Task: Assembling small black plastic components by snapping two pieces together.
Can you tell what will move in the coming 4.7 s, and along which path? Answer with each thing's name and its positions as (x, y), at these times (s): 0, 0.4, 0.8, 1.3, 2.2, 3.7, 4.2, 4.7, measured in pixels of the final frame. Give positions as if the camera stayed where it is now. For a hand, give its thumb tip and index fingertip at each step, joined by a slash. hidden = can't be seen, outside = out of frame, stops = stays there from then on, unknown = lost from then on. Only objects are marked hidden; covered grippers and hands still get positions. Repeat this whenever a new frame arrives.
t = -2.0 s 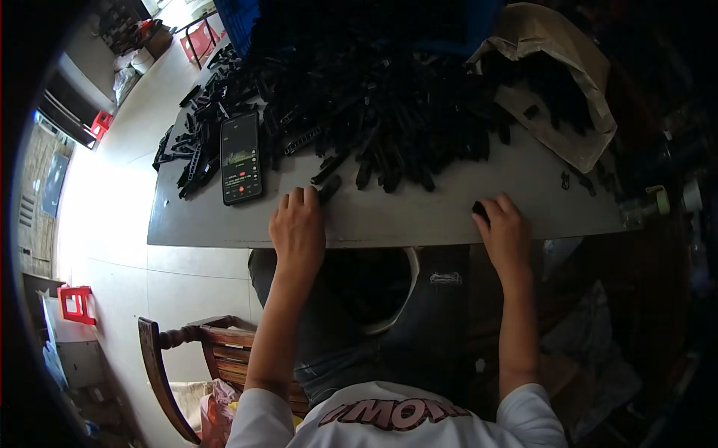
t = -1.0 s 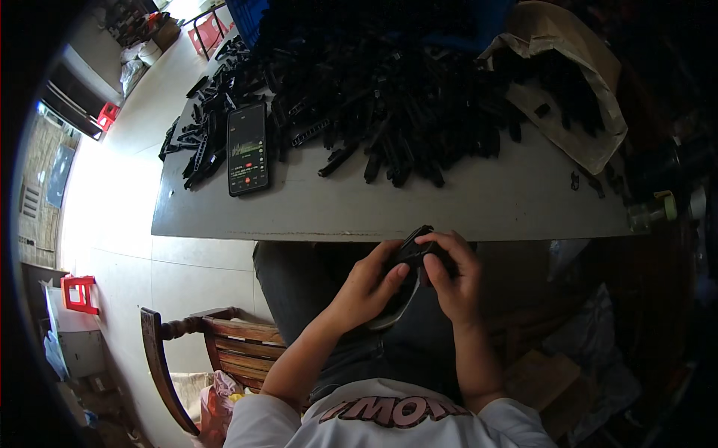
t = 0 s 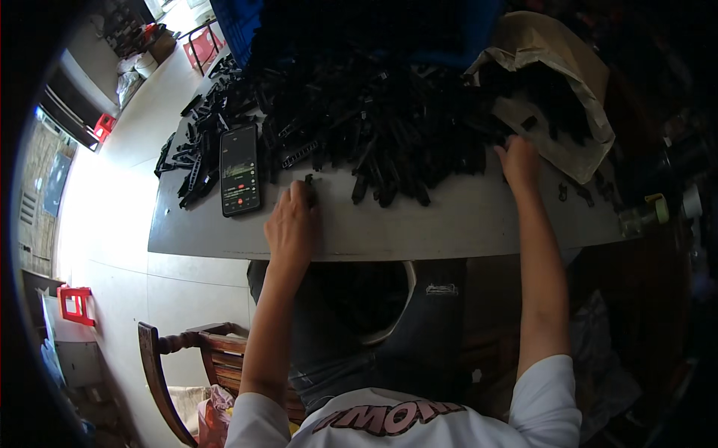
long black plastic clip piece: (310, 190) (372, 237) (394, 263) hidden hidden hidden hidden hidden
short black plastic cover piece: hidden (466, 223) (417, 267) hidden hidden hidden hidden hidden
long black plastic clip piece: hidden hidden hidden hidden hidden hidden (366, 235) (393, 259)
short black plastic cover piece: hidden hidden hidden hidden hidden (482, 161) (456, 209) (416, 267)
left hand: (315, 206)/(302, 190) (374, 261)/(365, 229) (395, 280)/(390, 253) (360, 244)/(356, 226) (335, 213)/(333, 194) (375, 235)/(370, 212) (363, 258)/(357, 223) (393, 283)/(389, 255)
right hand: (500, 150)/(508, 149) (473, 227)/(466, 202) (402, 271)/(413, 243) (395, 273)/(395, 261) (491, 198)/(502, 177) (471, 151)/(479, 142) (453, 206)/(457, 184) (391, 270)/(408, 264)

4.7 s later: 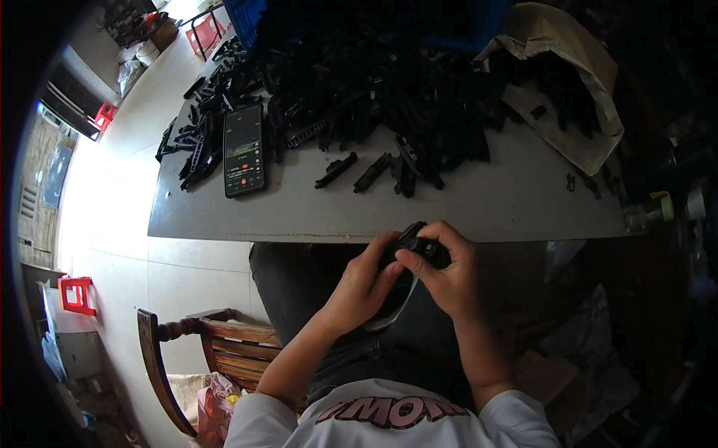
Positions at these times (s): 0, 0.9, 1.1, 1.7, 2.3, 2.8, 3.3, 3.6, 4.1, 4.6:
long black plastic clip piece: (372, 172) (372, 172) (379, 166) (411, 224) (421, 247) (428, 236) (432, 248) hidden hidden hidden
short black plastic cover piece: hidden hidden (487, 152) (431, 236) (434, 245) (437, 244) (439, 253) hidden hidden hidden
long black plastic clip piece: hidden hidden hidden hidden hidden hidden hidden hidden (359, 166) (412, 221)
short black plastic cover piece: hidden hidden hidden hidden hidden hidden hidden hidden (483, 180) (430, 231)
left hand: (402, 267)/(398, 238) (372, 207)/(366, 183) (371, 189)/(368, 163) (419, 251)/(404, 217) (424, 272)/(424, 230) (425, 268)/(421, 222) (424, 272)/(430, 238) (407, 204)/(414, 184) (354, 188)/(353, 172) (412, 245)/(404, 216)
right hand: (401, 252)/(418, 246) (487, 166)/(493, 148) (485, 165)/(492, 150) (444, 240)/(441, 213) (432, 258)/(432, 212) (437, 254)/(450, 216) (435, 259)/(444, 232) (465, 193)/(467, 174) (480, 184)/(486, 168) (429, 233)/(427, 217)

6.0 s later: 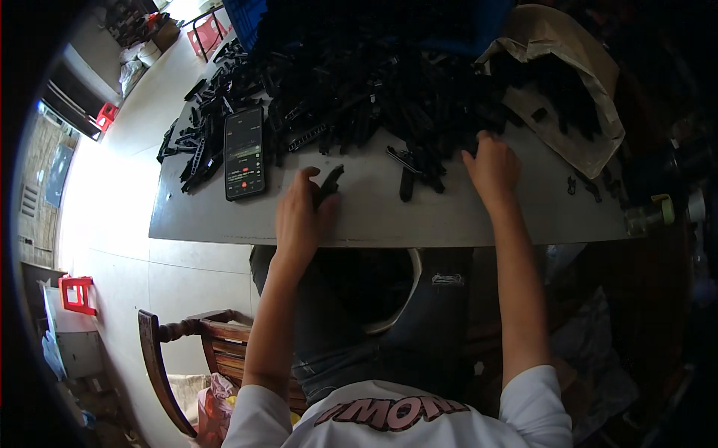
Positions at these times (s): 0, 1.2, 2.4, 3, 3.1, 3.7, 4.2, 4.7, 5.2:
long black plastic clip piece: (329, 186) (405, 248) hidden hidden hidden hidden hidden hidden hidden
long black plastic clip piece: hidden hidden hidden (400, 159) (390, 156) (413, 216) (425, 247) hidden hidden
short black plastic cover piece: hidden hidden hidden (458, 161) (459, 159) (430, 225) (440, 241) hidden hidden
long black plastic clip piece: hidden hidden hidden hidden hidden (374, 183) (374, 183) (353, 178) (383, 214)
short black plastic cover piece: hidden hidden hidden hidden hidden (463, 159) (463, 159) (473, 175) (438, 240)
left hand: (330, 198)/(319, 181) (400, 274)/(395, 239) (360, 284)/(361, 265) (404, 163)/(397, 145) (399, 160)/(388, 139) (419, 234)/(410, 206) (416, 254)/(420, 229) (356, 184)/(350, 170) (380, 219)/(389, 209)
right hand: (470, 153)/(479, 144) (411, 266)/(421, 221) (392, 260)/(397, 248) (451, 162)/(456, 150) (455, 162)/(460, 151) (437, 232)/(430, 218) (448, 241)/(446, 224) (463, 176)/(471, 158) (449, 231)/(439, 226)

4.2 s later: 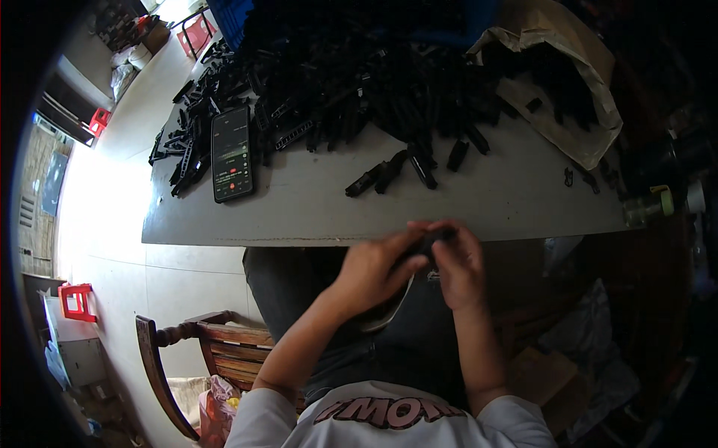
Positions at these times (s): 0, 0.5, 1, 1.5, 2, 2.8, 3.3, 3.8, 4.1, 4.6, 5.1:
long black plastic clip piece: (366, 180) (343, 175) (375, 213) (409, 257) hidden hidden hidden hidden hidden hidden hidden
short black plastic cover piece: (458, 155) (469, 169) (431, 241) (423, 265) hidden hidden hidden hidden hidden hidden hidden
long black plastic clip piece: (390, 172) (390, 172) (390, 172) (390, 172) (390, 172) (372, 211) (389, 236) (362, 280) (367, 275) hidden hidden
short black plastic cover piece: hidden hidden hidden hidden (494, 169) (431, 215) (424, 247) (383, 284) (378, 278) hidden hidden
short black plastic cover piece: hidden hidden hidden hidden hidden hidden hidden hidden hidden (461, 144) (449, 194)
left hand: (411, 253)/(415, 226) (347, 182)/(341, 167) (372, 218)/(381, 207) (412, 280)/(414, 247) (397, 202)/(384, 190) (381, 219)/(376, 201) (391, 265)/(381, 224) (364, 302)/(361, 273) (354, 289)/(356, 268) (404, 187)/(419, 165) (418, 208)/(407, 189)
right hand: (444, 239)/(441, 221) (459, 171)/(467, 151) (444, 230)/(434, 224) (415, 265)/(416, 241) (485, 148)/(492, 140) (432, 219)/(444, 200) (397, 258)/(411, 232) (367, 296)/(368, 266) (362, 283)/(366, 260) (455, 139)/(460, 133) (451, 202)/(451, 179)

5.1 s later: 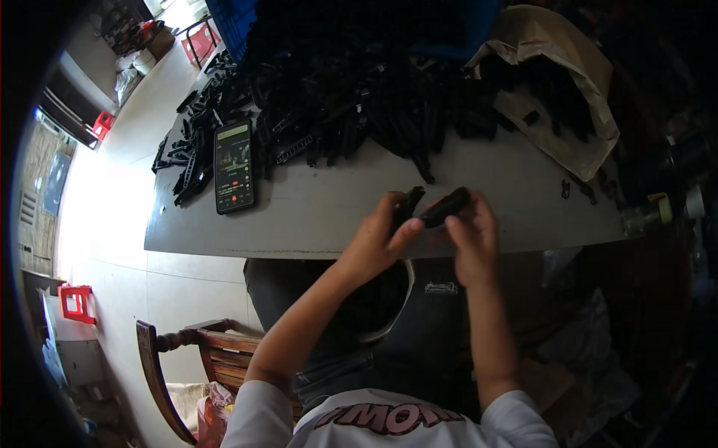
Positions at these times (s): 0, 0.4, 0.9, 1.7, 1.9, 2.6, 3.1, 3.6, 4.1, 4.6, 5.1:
long black plastic clip piece: (406, 208) (428, 226) hidden hidden hidden hidden hidden hidden hidden hidden hidden
short black plastic cover piece: (444, 208) (442, 230) hidden hidden hidden hidden hidden hidden hidden hidden hidden
long black plastic clip piece: hidden hidden hidden (406, 212) (423, 221) hidden hidden hidden hidden hidden hidden
short black plastic cover piece: hidden hidden (463, 174) (440, 221) (449, 227) hidden hidden hidden hidden hidden hidden
long black plastic clip piece: hidden hidden hidden (372, 156) (372, 156) (372, 156) (352, 188) (391, 211) (392, 268) hidden hidden
short black plastic cover piece: hidden hidden hidden hidden hidden (469, 178) (458, 170) (411, 216) (407, 266) hidden hidden
left hand: (414, 222)/(404, 204) (433, 247)/(430, 219) (420, 184)/(430, 163) (415, 230)/(404, 201) (428, 240)/(420, 215) (379, 175)/(360, 162) (340, 163)/(348, 161) (396, 220)/(399, 205) (392, 285)/(397, 250) (442, 154)/(438, 117) (395, 194)/(405, 162)
right hand: (446, 217)/(447, 194) (441, 234)/(449, 213) (456, 162)/(458, 146) (457, 216)/(451, 212) (432, 227)/(432, 215) (461, 158)/(464, 156) (451, 176)/(456, 174) (412, 222)/(408, 213) (396, 272)/(395, 254) (475, 128)/(489, 109) (427, 173)/(433, 141)

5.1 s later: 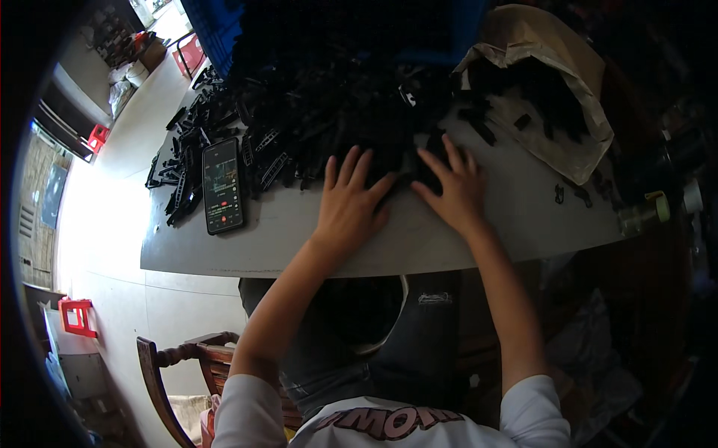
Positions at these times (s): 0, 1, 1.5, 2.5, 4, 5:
long black plastic clip piece: hidden (376, 243) (391, 263) hidden hidden hidden
short black plastic cover piece: hidden (416, 250) (413, 272) hidden hidden hidden
long black plastic clip piece: hidden (323, 230) (323, 230) (292, 237) hidden hidden
short black plastic cover piece: hidden (433, 220) (433, 220) (456, 213) hidden hidden
left hand: (385, 208)/(394, 175) (377, 238)/(374, 215) (394, 288)/(389, 258) (286, 234)/(283, 225) (341, 216)/(319, 208) (314, 243)/(316, 234)
right hand: (418, 185)/(424, 151) (417, 233)/(419, 222) (402, 287)/(405, 255) (459, 219)/(464, 201) (395, 214)/(395, 203) (427, 203)/(417, 196)

